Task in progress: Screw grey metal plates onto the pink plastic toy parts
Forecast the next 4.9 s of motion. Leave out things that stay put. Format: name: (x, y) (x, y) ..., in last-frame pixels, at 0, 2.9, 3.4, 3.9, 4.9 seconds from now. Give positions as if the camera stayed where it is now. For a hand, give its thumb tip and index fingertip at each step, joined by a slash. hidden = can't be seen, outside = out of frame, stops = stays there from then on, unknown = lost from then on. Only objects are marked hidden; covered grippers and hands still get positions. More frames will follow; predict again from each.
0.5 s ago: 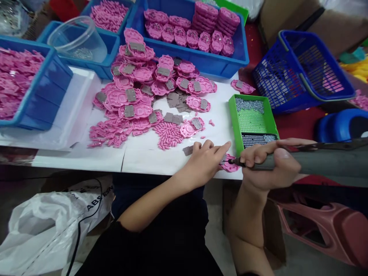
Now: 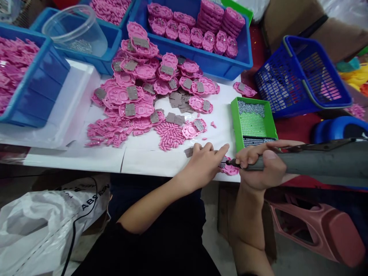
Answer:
grey electric screwdriver: (305, 161) hidden hidden outside outside
pink toy part with grey plate: (228, 166) (233, 167) (233, 167) (233, 167) (240, 176)
left hand: (219, 166)/(227, 146) (247, 201)/(227, 192) (245, 202)/(225, 192) (230, 183)/(235, 166) (233, 180)/(243, 158)

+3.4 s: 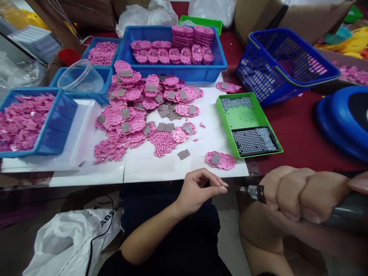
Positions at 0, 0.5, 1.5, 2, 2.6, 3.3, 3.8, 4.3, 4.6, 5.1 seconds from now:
grey electric screwdriver: hidden (323, 181) (316, 144) (314, 148) (311, 153) (309, 150) (358, 152) outside outside outside
pink toy part with grey plate: (220, 160) (220, 160) (235, 170) (235, 169) (236, 172) (233, 170) (236, 168) (224, 167) (201, 164) (175, 95)
left hand: (233, 192)/(217, 186) (222, 177)/(223, 159) (231, 175)/(236, 151) (232, 176)/(234, 151) (232, 176)/(233, 155) (233, 176)/(232, 153) (233, 174)/(231, 153) (226, 177)/(225, 156) (197, 163)/(199, 151) (167, 102)/(180, 94)

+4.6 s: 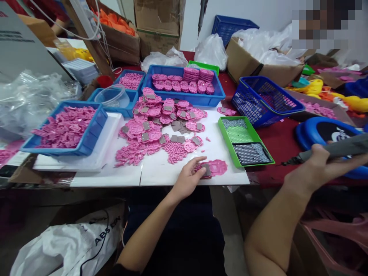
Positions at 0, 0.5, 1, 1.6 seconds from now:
grey electric screwdriver: (333, 151) (357, 134) (357, 134) hidden
pink toy part with grey plate: (211, 169) (189, 114) (169, 94) hidden
left hand: (208, 167)/(208, 158) (182, 119)/(193, 113) (165, 101)/(170, 102) (175, 112)/(175, 106)
right hand: (305, 150)/(362, 142) (285, 160)/(328, 158) (202, 171)/(194, 161) (196, 146)/(192, 146)

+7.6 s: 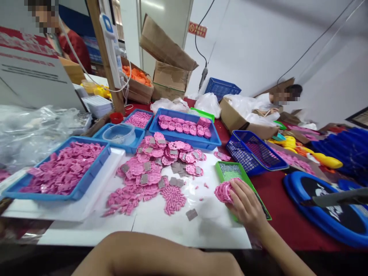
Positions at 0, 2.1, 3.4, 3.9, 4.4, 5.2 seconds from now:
stack of pink toy parts: (224, 192) (217, 171) (217, 178) (219, 182) (217, 179) (213, 176)

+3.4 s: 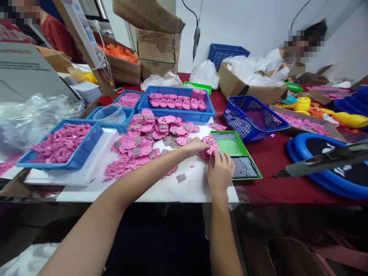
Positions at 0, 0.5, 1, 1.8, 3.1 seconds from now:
stack of pink toy parts: (208, 147) (209, 150) (208, 149) (205, 147) (212, 174)
left hand: (211, 149)/(207, 146) (213, 149)/(208, 147) (212, 149)/(205, 141) (204, 147)/(200, 138) (216, 179)/(209, 163)
right hand: (212, 158)/(212, 151) (212, 162)/(213, 152) (208, 195)/(205, 185) (208, 196)/(205, 187) (208, 191)/(215, 185)

